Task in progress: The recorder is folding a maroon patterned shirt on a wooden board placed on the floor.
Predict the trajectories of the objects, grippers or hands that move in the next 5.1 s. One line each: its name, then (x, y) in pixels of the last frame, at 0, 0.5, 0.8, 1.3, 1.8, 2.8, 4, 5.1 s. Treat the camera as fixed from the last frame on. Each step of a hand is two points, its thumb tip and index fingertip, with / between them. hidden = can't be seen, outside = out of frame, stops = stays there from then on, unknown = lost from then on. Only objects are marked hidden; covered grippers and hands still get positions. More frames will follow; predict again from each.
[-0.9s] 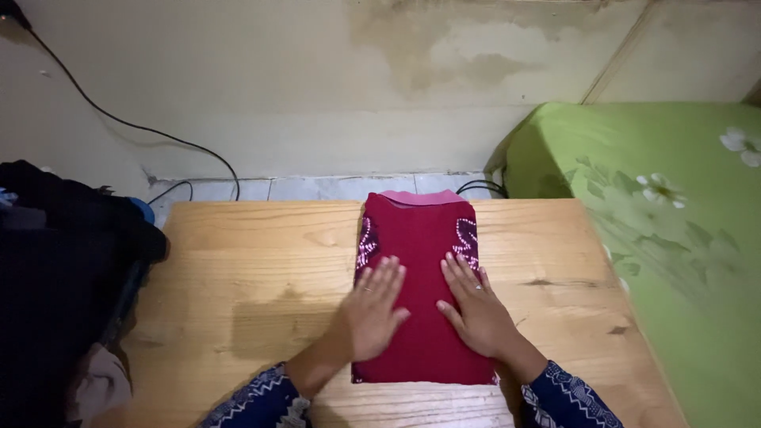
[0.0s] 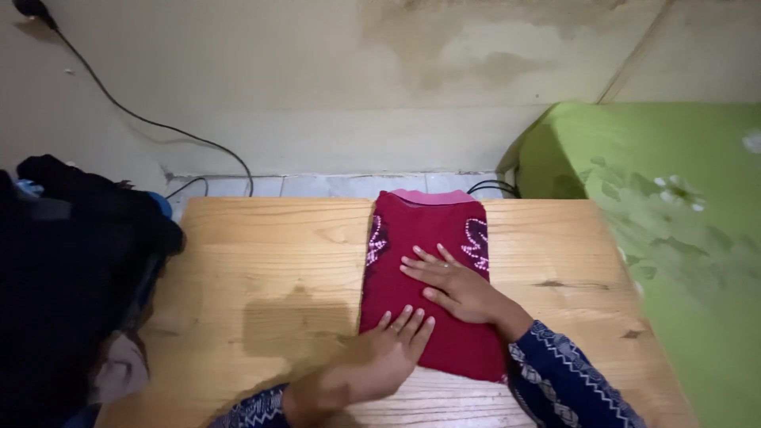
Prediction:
maroon patterned shirt: (430, 283) (441, 255) (442, 236) (441, 231) (435, 243) (429, 244) (430, 241) (237, 230)
left hand: (404, 351)/(428, 319) (414, 263)/(420, 252) (420, 187)/(405, 189) (404, 214)/(394, 221) (388, 224)/(385, 236) (430, 232)/(410, 207) (390, 240)/(372, 241) (183, 250)/(170, 255)
right hand: (423, 292)/(403, 268) (459, 262)/(423, 266) (496, 243)/(468, 246) (491, 234)/(481, 242) (488, 241)/(486, 264) (436, 234)/(446, 211) (453, 250)/(465, 232) (255, 273)/(264, 230)

